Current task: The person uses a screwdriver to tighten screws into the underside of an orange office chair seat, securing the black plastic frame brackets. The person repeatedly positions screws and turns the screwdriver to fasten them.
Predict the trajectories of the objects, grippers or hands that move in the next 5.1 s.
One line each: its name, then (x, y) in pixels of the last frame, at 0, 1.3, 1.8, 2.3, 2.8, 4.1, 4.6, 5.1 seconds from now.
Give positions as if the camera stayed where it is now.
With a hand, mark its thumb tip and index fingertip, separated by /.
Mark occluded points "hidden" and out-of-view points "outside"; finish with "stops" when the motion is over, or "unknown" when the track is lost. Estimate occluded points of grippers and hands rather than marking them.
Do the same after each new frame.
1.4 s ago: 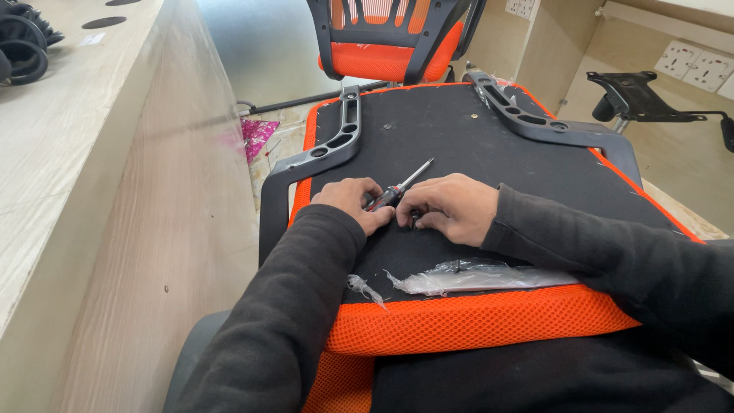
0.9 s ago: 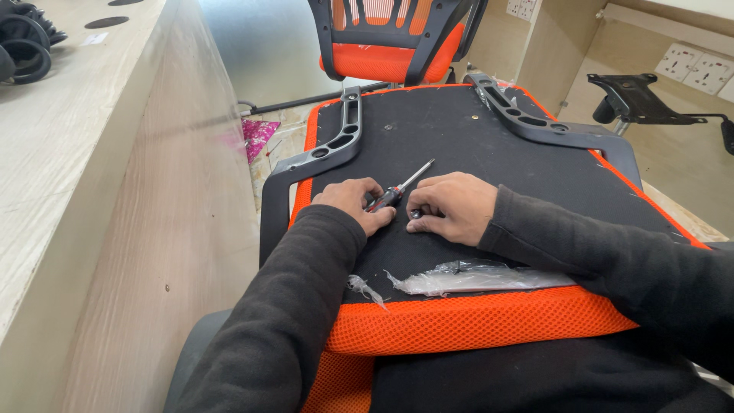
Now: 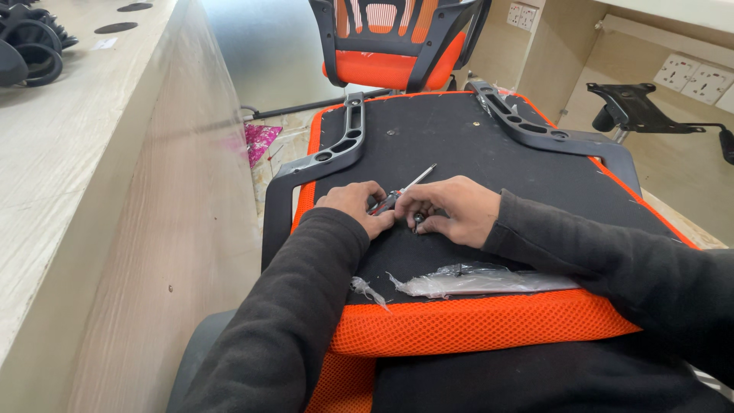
silver screw: hidden hidden hidden hidden hidden hidden (398, 204) (405, 231)
left hand: (394, 219)/(382, 200) (396, 216)/(381, 199) (394, 217)/(381, 201) (398, 218)/(381, 201) (395, 217)/(381, 201) (390, 144)/(404, 133) (400, 167)/(407, 176) (385, 219)/(405, 202)
right hand: (420, 230)/(398, 214) (431, 224)/(402, 220) (431, 217)/(404, 215) (425, 227)/(398, 219) (423, 212)/(410, 208) (396, 200)/(382, 189) (404, 210)/(390, 209) (409, 242)/(403, 235)

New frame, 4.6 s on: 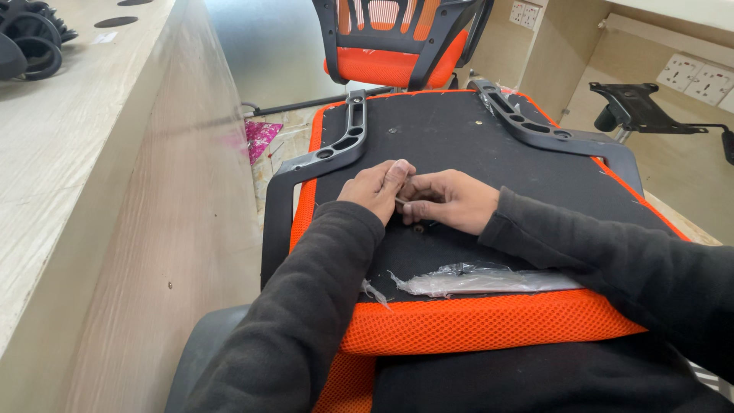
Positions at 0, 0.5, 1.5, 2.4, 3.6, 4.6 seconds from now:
screwdriver with black and red handle: hidden (411, 195) (411, 193) (396, 192) stops
silver screw: (401, 202) (408, 229) (423, 220) stops
left hand: (404, 165)/(411, 174) (388, 217)/(408, 200) (398, 227)/(409, 215) (385, 219)/(395, 204) stops
right hand: (407, 208)/(393, 207) (413, 240)/(406, 233) (436, 222)/(423, 214) (429, 214)/(418, 213) (419, 234)/(418, 223) (413, 237)/(422, 226)

